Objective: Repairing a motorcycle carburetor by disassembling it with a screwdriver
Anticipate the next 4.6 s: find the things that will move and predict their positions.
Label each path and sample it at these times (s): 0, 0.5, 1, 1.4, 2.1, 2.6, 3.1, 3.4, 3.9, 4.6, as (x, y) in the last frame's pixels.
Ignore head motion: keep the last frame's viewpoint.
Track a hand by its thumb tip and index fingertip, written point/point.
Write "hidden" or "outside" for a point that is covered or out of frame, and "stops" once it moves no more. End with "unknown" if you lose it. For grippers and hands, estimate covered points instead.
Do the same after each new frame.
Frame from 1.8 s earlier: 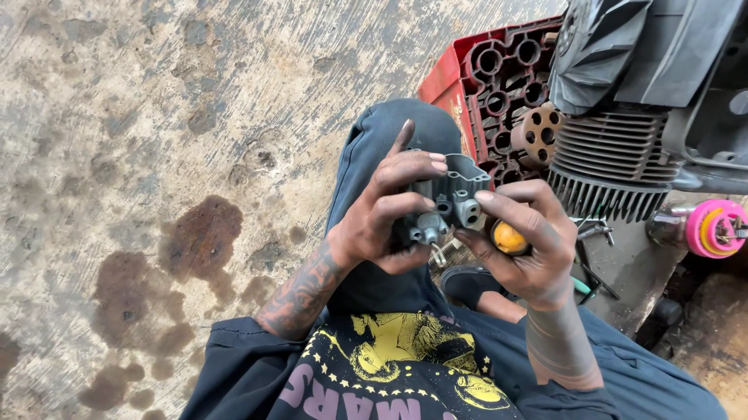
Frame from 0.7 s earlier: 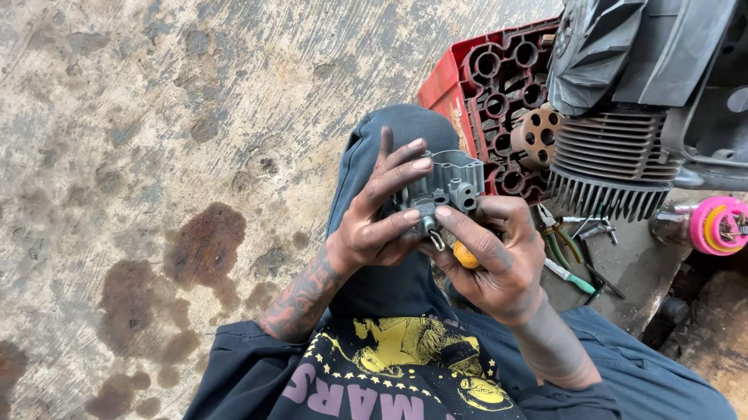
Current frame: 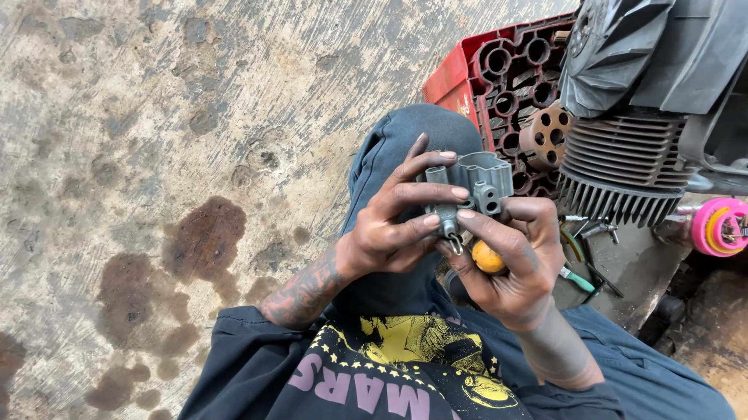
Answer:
grey metal carburetor: (465, 196) (468, 197) (466, 192) (470, 179) (474, 189) (450, 171) (296, 168) (270, 188) (341, 197) (367, 205)
grey and yellow screwdriver: (487, 257) (493, 257) (490, 252) (493, 235) (499, 240) (536, 235) (453, 233) (445, 235) stops
left hand: (443, 241)/(446, 227) (447, 242)/(448, 223) (442, 241)/(443, 224) (447, 225)/(450, 210) (457, 236)/(452, 193) (459, 200)/(431, 151) (349, 209)/(214, 182) (275, 210)/(198, 185) (346, 229)/(309, 214) (397, 231)/(305, 213)
right hand: (450, 239)/(466, 208) (453, 240)/(471, 210) (451, 239)/(467, 210) (456, 223)/(473, 198) (454, 229)/(475, 201) (505, 254)/(517, 227) (410, 244)/(405, 236) (513, 254)/(510, 254) (513, 237)/(518, 237) (521, 248)/(520, 243)

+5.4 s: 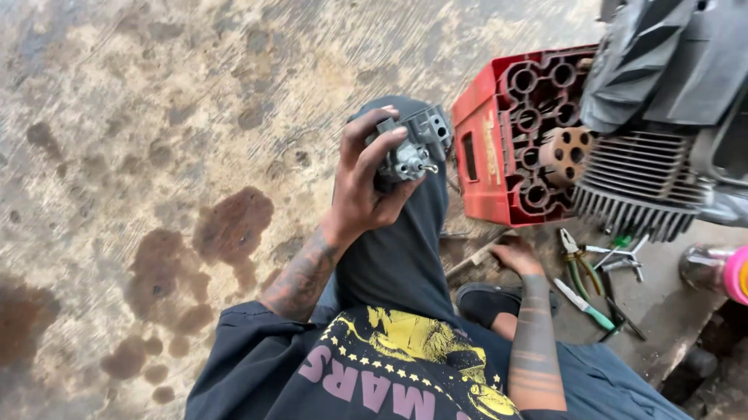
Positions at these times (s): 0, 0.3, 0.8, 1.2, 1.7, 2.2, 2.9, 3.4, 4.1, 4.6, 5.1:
grey metal carburetor: (411, 146) (444, 134) (373, 137) (251, 177) (330, 155) (416, 138) (419, 133) (424, 132) (431, 136) (439, 140) (432, 140)
left hand: (418, 174)/(402, 133) (446, 170)/(441, 121) (382, 167)/(354, 128) (269, 213)/(226, 194) (355, 184)/(306, 150) (421, 174)/(415, 130) (422, 172)/(429, 128) (428, 170)/(435, 127) (433, 173)/(439, 128) (444, 180)/(445, 128) (438, 163)/(421, 120)
right hand: (492, 250)/(493, 255) (493, 245)/(494, 229) (459, 240)/(459, 235) (427, 243)/(429, 231) (415, 241)/(419, 227) (482, 219)/(492, 214) (438, 165)/(436, 161) (434, 165)/(435, 157) (440, 168)/(445, 157) (440, 180)/(457, 155) (521, 221)/(529, 197)

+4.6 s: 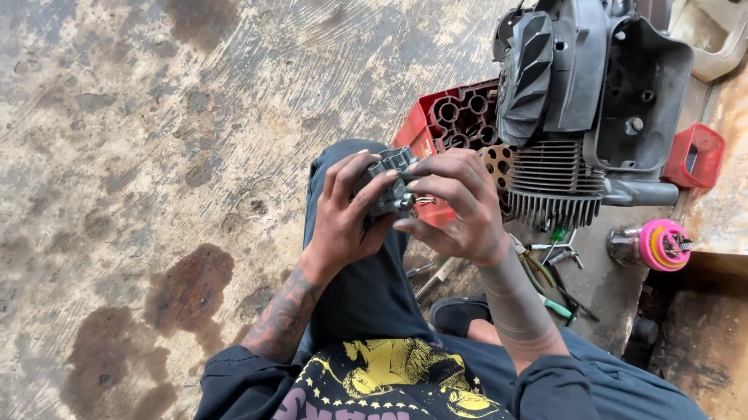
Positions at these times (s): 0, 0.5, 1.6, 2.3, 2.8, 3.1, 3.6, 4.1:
grey metal carburetor: (390, 182) (384, 182) (415, 186) (428, 192) (422, 196) stops
grey and yellow screwdriver: (416, 272) (416, 272) (435, 244) (603, 182) (557, 193) (552, 193) (557, 199) (552, 213)
left hand: (401, 215)/(393, 171) (392, 201)/(371, 166) (421, 207)/(419, 157) (446, 219)/(450, 182) (434, 218)/(441, 192) (436, 218)/(442, 192) (438, 219)/(444, 193) (437, 221)/(441, 198)
right hand: (398, 216)/(409, 193) (472, 240)/(474, 218) (432, 263)/(433, 243) (563, 188)/(578, 174) (526, 204)/(550, 172) (518, 203)/(550, 171) (519, 206)/(544, 184) (518, 225)/(542, 210)

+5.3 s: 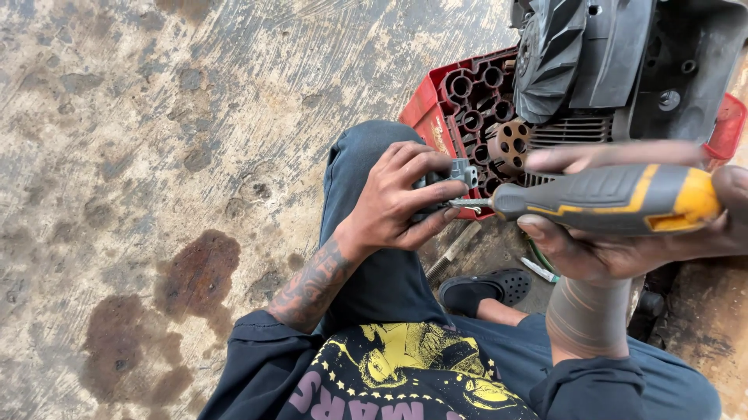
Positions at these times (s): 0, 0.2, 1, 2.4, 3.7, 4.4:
grey metal carburetor: (446, 187) (442, 185) (441, 184) (447, 183) (464, 179) (447, 167)
grey and yellow screwdriver: (590, 201) (593, 201) (583, 222) (600, 192) (659, 211) (584, 158)
left hand: (453, 211)/(463, 190) (450, 204)/(460, 186) (448, 206)/(459, 183) (455, 202)/(464, 179) (471, 194)/(477, 176) (463, 189)/(457, 153)
right hand: (533, 215)/(568, 175) (619, 227)/(649, 125) (623, 270)/(697, 180) (618, 216)/outside (674, 227)/(717, 129) (600, 165)/(625, 72)

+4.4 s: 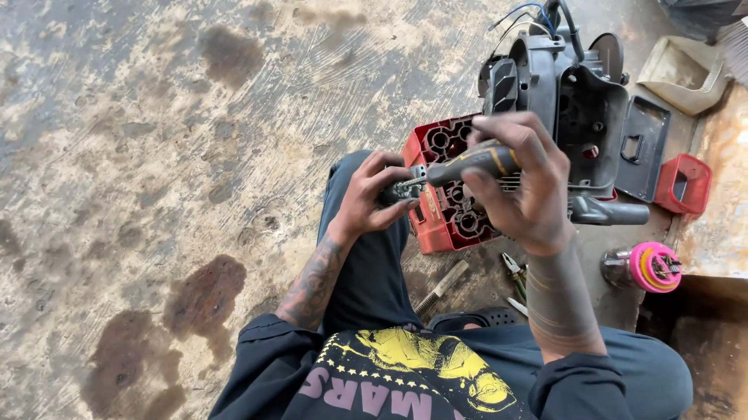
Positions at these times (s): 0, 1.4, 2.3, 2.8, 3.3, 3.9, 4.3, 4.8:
grey and yellow screwdriver: (465, 167) (469, 158) (504, 153) (511, 194) (443, 185) (440, 188) (445, 193) (452, 205)
right hand: (474, 171)/(480, 117) (467, 163)/(486, 127) (529, 145)/(551, 111) (508, 177)/(518, 159) (417, 179)/(416, 173) (412, 182)/(413, 181) (414, 188)/(418, 185) (423, 203)/(429, 199)

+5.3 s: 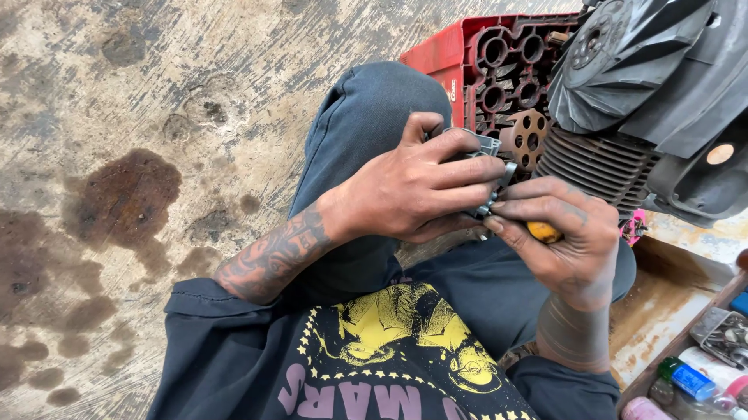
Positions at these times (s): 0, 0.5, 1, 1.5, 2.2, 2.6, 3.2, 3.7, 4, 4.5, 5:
grey metal carburetor: (485, 175) (484, 199) (484, 219) (478, 218) (477, 217) (476, 220) (470, 219) (473, 222) (473, 220) (467, 217) (480, 211)
grey and yellow screwdriver: (542, 230) (679, 268) outside outside outside (714, 385) (712, 372) (700, 359) (707, 384) (655, 338) (612, 298)
left hand: (484, 216)/(486, 191) (490, 231)/(495, 192) (490, 257)/(493, 209) (484, 255)/(485, 208) (485, 249)/(485, 207) (486, 254)/(488, 210) (479, 250)/(480, 207) (481, 254)/(485, 209) (481, 252)/(484, 210) (476, 249)/(479, 206) (485, 250)/(492, 202)
right hand: (487, 215)/(498, 211) (723, 314)/outside outside outside outside (700, 377)/outside (716, 391)/outside (700, 398)/outside outside (667, 357)/outside (642, 329)/(646, 309)

